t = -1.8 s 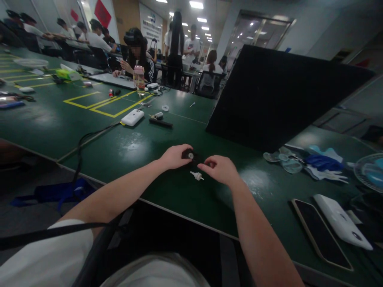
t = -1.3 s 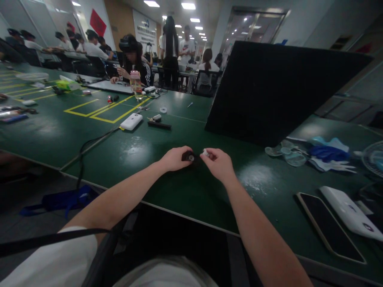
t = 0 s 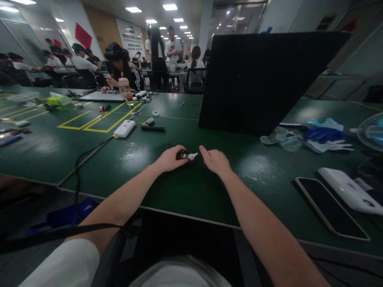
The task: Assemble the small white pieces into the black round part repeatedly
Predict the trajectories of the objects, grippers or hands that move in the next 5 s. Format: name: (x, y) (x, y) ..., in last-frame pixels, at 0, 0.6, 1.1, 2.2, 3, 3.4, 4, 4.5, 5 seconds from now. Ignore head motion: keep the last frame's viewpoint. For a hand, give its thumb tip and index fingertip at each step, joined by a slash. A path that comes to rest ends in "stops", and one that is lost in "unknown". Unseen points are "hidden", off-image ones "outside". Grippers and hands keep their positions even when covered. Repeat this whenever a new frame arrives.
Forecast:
black round part: (181, 155) (161, 146) (140, 138) (214, 163) (181, 147) (186, 155) (186, 156) (185, 156) (183, 154)
small white spindle piece: (191, 156) (168, 147) (150, 135) hidden hidden (191, 169) (191, 169) (191, 169) (192, 165)
small white ring piece: (184, 155) (170, 148) (159, 143) hidden (197, 170) (196, 153) (191, 159) (189, 158) (186, 154)
left hand: (186, 160)/(186, 150) (162, 151)/(165, 140) (144, 139)/(139, 131) (216, 166)/(214, 154) (182, 151)/(182, 141) (188, 161)/(190, 150) (190, 162)/(191, 151) (189, 162)/(191, 151) (184, 157)/(185, 148)
right hand: (200, 146)/(205, 163) (197, 159)/(202, 165) (197, 161)/(202, 165) (229, 132)/(223, 148) (197, 172)/(197, 168) (196, 154)/(196, 154) (194, 159)/(193, 161) (195, 160)/(192, 162) (197, 164)/(197, 165)

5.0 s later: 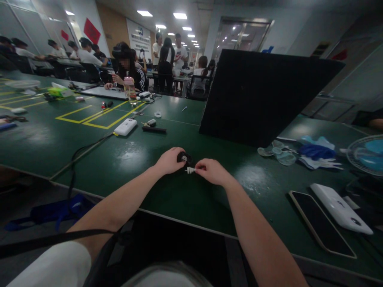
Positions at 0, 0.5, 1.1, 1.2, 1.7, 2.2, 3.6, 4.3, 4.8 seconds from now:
black round part: (183, 158) (184, 159) (184, 159) (184, 159) (184, 159) (160, 153) (202, 167) (179, 151) (182, 157)
small white spindle piece: (191, 170) (194, 161) (191, 161) (192, 162) (194, 162) (168, 153) hidden (193, 168) (202, 164)
left hand: (183, 161)/(185, 153) (185, 165)/(187, 156) (187, 165)/(188, 156) (187, 165)/(188, 156) (187, 166)/(188, 156) (161, 157)/(165, 148) (202, 170)/(202, 160) (181, 153)/(179, 145) (182, 161)/(184, 152)
right hand: (196, 170)/(196, 170) (197, 159)/(195, 159) (195, 160)/(195, 161) (193, 161)/(194, 164) (208, 149)/(208, 168) (205, 151)/(207, 169) (230, 145)/(218, 159) (192, 171)/(191, 167) (198, 166)/(198, 161)

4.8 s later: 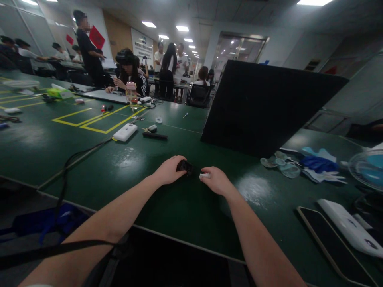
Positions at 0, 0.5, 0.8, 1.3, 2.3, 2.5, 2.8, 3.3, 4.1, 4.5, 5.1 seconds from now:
black round part: (184, 167) (188, 170) (187, 170) (189, 171) (185, 170) (186, 170) (183, 169) (140, 151) (164, 143) (217, 182) (174, 156)
small white spindle piece: (205, 175) (202, 170) (199, 172) (209, 168) (196, 173) (196, 173) (194, 173) (146, 153) hidden hidden hidden
small white ring piece: hidden (196, 168) (192, 171) (192, 173) (189, 172) (189, 171) (187, 171) hidden hidden hidden (189, 188)
left hand: (184, 171)/(186, 161) (190, 176)/(192, 166) (192, 178)/(194, 167) (191, 178)/(194, 167) (190, 177)/(190, 167) (189, 177)/(190, 166) (184, 175)/(188, 163) (137, 154)/(144, 144) (167, 144)/(163, 138) (220, 187)/(218, 174) (178, 159)/(176, 149)
right hand: (201, 177)/(200, 171) (196, 169)/(195, 167) (193, 172)/(190, 171) (203, 165)/(204, 164) (215, 157)/(208, 165) unknown

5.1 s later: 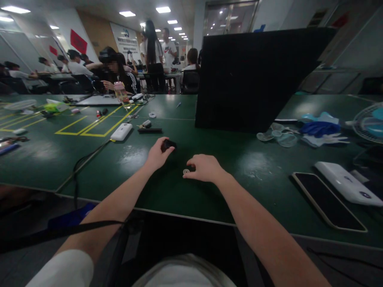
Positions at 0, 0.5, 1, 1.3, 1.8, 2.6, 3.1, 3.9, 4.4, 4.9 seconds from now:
black round part: (168, 145) (180, 157) (177, 153) (179, 156) (179, 155) (178, 156) (178, 156) (140, 148) (130, 144) (150, 142)
small white spindle piece: hidden hidden (193, 155) (191, 156) (187, 157) (188, 157) (187, 157) (142, 150) (188, 175) (188, 175)
small white ring piece: (186, 171) (181, 158) (173, 155) (176, 157) (176, 157) (178, 159) (179, 159) (155, 156) (140, 155) (140, 155)
left hand: (172, 148)/(169, 139) (184, 164)/(185, 153) (179, 157)/(178, 148) (182, 160)/(182, 150) (181, 161)/(182, 151) (181, 162)/(183, 151) (182, 162)/(183, 151) (138, 151)/(144, 143) (131, 147)/(129, 138) (152, 141)/(149, 137)
right hand: (184, 174)/(188, 168) (187, 160)/(185, 154) (198, 158)/(193, 152) (200, 156)/(199, 155) (191, 156)/(190, 157) (192, 154)/(191, 155) (199, 146)/(202, 156) (195, 153)/(202, 161) (196, 155)/(202, 159) (197, 150)/(203, 160)

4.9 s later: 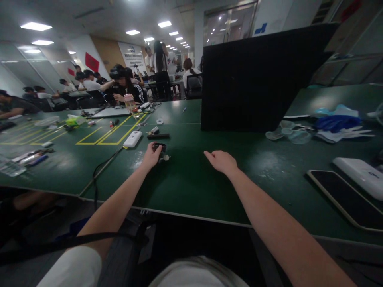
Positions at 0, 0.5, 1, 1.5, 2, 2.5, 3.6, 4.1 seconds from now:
black round part: (159, 147) (212, 162) (172, 147) (187, 158) stops
small white spindle piece: (166, 158) (166, 158) (166, 158) (166, 158) (166, 158) (200, 174) (195, 162) (197, 161)
small white ring piece: (161, 158) (173, 156) (183, 155) (191, 154) (189, 160) (186, 159) (189, 162) (190, 162)
left hand: (161, 147)/(157, 143) (216, 164)/(212, 155) (175, 149)/(170, 142) (189, 163)/(189, 153) (191, 165)/(191, 156) (187, 162)/(187, 153) (192, 167)/(191, 157) (191, 167)/(191, 157)
right hand: (205, 153)/(211, 163) (233, 133)/(223, 147) (203, 164)/(198, 161) (198, 156)/(196, 156) (195, 163)/(194, 165) (200, 176)/(202, 174) (196, 160)/(198, 163) (200, 150)/(207, 165)

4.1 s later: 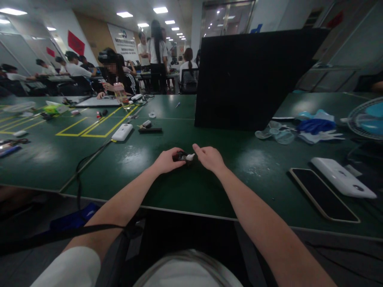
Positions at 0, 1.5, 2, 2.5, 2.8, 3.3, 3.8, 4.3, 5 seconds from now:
black round part: (179, 156) (125, 138) (180, 139) (195, 148) (163, 143) (180, 154) (179, 156) stops
small white spindle piece: (190, 157) (179, 175) stops
small white ring piece: (183, 158) (141, 150) (141, 150) (141, 150) (190, 166) (188, 163) (186, 160) (184, 157) (188, 158)
left hand: (184, 163)/(184, 152) (129, 139)/(120, 134) (182, 143)/(179, 135) (195, 150)/(191, 139) (168, 144)/(163, 136) (181, 158)/(180, 148) (185, 162)/(184, 152) stops
right hand: (194, 145)/(199, 160) (198, 153)/(205, 160) (224, 131)/(216, 148) (210, 136)/(208, 141) (189, 168)/(187, 163) (190, 157)/(187, 157) (184, 154)/(181, 154) (187, 156)/(186, 155) (190, 163)/(189, 165)

